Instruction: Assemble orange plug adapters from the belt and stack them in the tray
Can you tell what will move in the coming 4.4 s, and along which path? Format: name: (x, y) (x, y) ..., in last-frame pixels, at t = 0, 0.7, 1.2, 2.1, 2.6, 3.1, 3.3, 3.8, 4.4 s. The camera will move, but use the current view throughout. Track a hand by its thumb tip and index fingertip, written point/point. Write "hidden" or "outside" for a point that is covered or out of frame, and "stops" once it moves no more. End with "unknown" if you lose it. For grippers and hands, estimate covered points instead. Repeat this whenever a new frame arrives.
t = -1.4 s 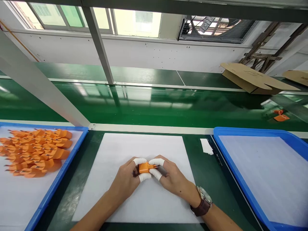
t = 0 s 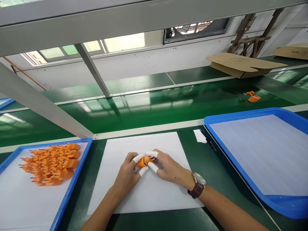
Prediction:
orange plug adapter: (144, 162) (144, 164) (145, 163) (133, 156) (121, 161) outside (15, 189) hidden hidden
left hand: (145, 166)/(145, 155) (146, 167)/(147, 157) (146, 167)/(146, 157) (132, 156)/(135, 157) (124, 168)/(122, 157) (11, 192)/(4, 190) (28, 186)/(22, 184) (17, 175)/outside (150, 171)/(152, 154)
right hand: (155, 165)/(145, 157) (150, 165)/(145, 162) (151, 166)/(145, 161) (162, 160)/(155, 163) (164, 163)/(157, 166) (163, 162)/(155, 165) (163, 163)/(155, 165) (163, 163)/(157, 167) (161, 159)/(156, 160)

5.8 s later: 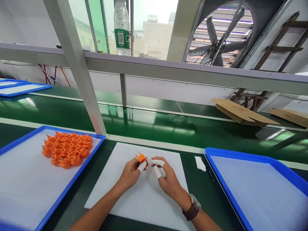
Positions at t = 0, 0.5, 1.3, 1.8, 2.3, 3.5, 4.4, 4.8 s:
orange plug adapter: (142, 160) (156, 164) (159, 163) (157, 162) (158, 162) (151, 161) (155, 165) (155, 164)
left hand: (146, 163)/(149, 159) (148, 169)/(152, 160) (150, 174)/(153, 164) (150, 173)/(153, 166) (151, 173)/(153, 166) (144, 170)/(147, 164) (149, 172)/(151, 165) (148, 171)/(151, 163)
right hand: (157, 171)/(151, 165) (156, 172)/(153, 161) (157, 171)/(155, 164) (156, 173)/(153, 167) (156, 172)/(153, 166) (166, 174)/(161, 176) (163, 175)/(159, 182) (165, 174)/(159, 174)

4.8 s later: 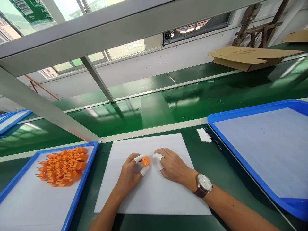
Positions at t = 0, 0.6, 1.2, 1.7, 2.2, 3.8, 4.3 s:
orange plug adapter: (145, 162) (150, 165) (151, 165) (152, 166) (145, 160) (33, 180) (33, 180)
left hand: (145, 166)/(146, 157) (145, 167)/(149, 160) (147, 167)/(151, 160) (148, 169)/(152, 161) (145, 167)/(145, 158) unknown
right hand: (164, 163)/(158, 165) (160, 165)/(152, 162) (161, 167)/(152, 158) (163, 158)/(155, 153) (163, 156)/(158, 156) (166, 163)/(160, 165) (164, 160)/(159, 161)

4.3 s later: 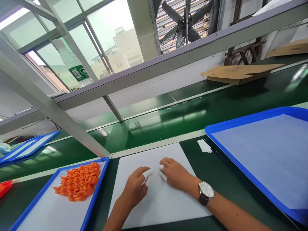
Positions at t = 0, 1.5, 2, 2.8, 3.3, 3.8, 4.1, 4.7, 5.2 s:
right hand: (169, 172)/(164, 174) (161, 177)/(159, 178) (161, 182)/(157, 177) (165, 181)/(157, 175) (164, 178)/(159, 176) (163, 181)/(160, 181) (165, 180)/(159, 179) stops

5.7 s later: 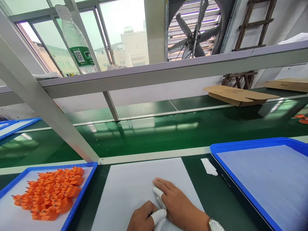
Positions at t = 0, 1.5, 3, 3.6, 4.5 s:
left hand: (159, 216)/(161, 218) (163, 220)/(161, 223) (156, 211)/(161, 209) (152, 202)/(158, 195) (151, 202)/(158, 194)
right hand: (164, 201)/(155, 194) (162, 202)/(159, 200) (162, 200)/(159, 197) (165, 197)/(154, 192) (166, 198)/(155, 197)

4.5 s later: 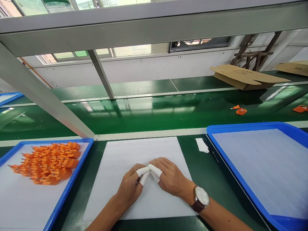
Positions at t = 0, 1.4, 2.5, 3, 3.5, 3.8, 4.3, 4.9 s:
orange plug adapter: (240, 110) (240, 110) (240, 110) (240, 110) (177, 115) (128, 140) hidden (133, 191)
left hand: (144, 174)/(152, 168) (144, 176)/(151, 172) (147, 186)/(148, 192) (148, 190)/(150, 200) (150, 183)/(152, 187) (148, 180)/(150, 168) (140, 169)/(143, 164) (142, 172)/(147, 161)
right hand: (159, 171)/(148, 170) (157, 173)/(155, 176) (156, 171)/(153, 169) (187, 124)/(187, 115) (181, 111)/(183, 109) (163, 130)/(162, 118) (142, 181)/(140, 156) (153, 173)/(149, 162)

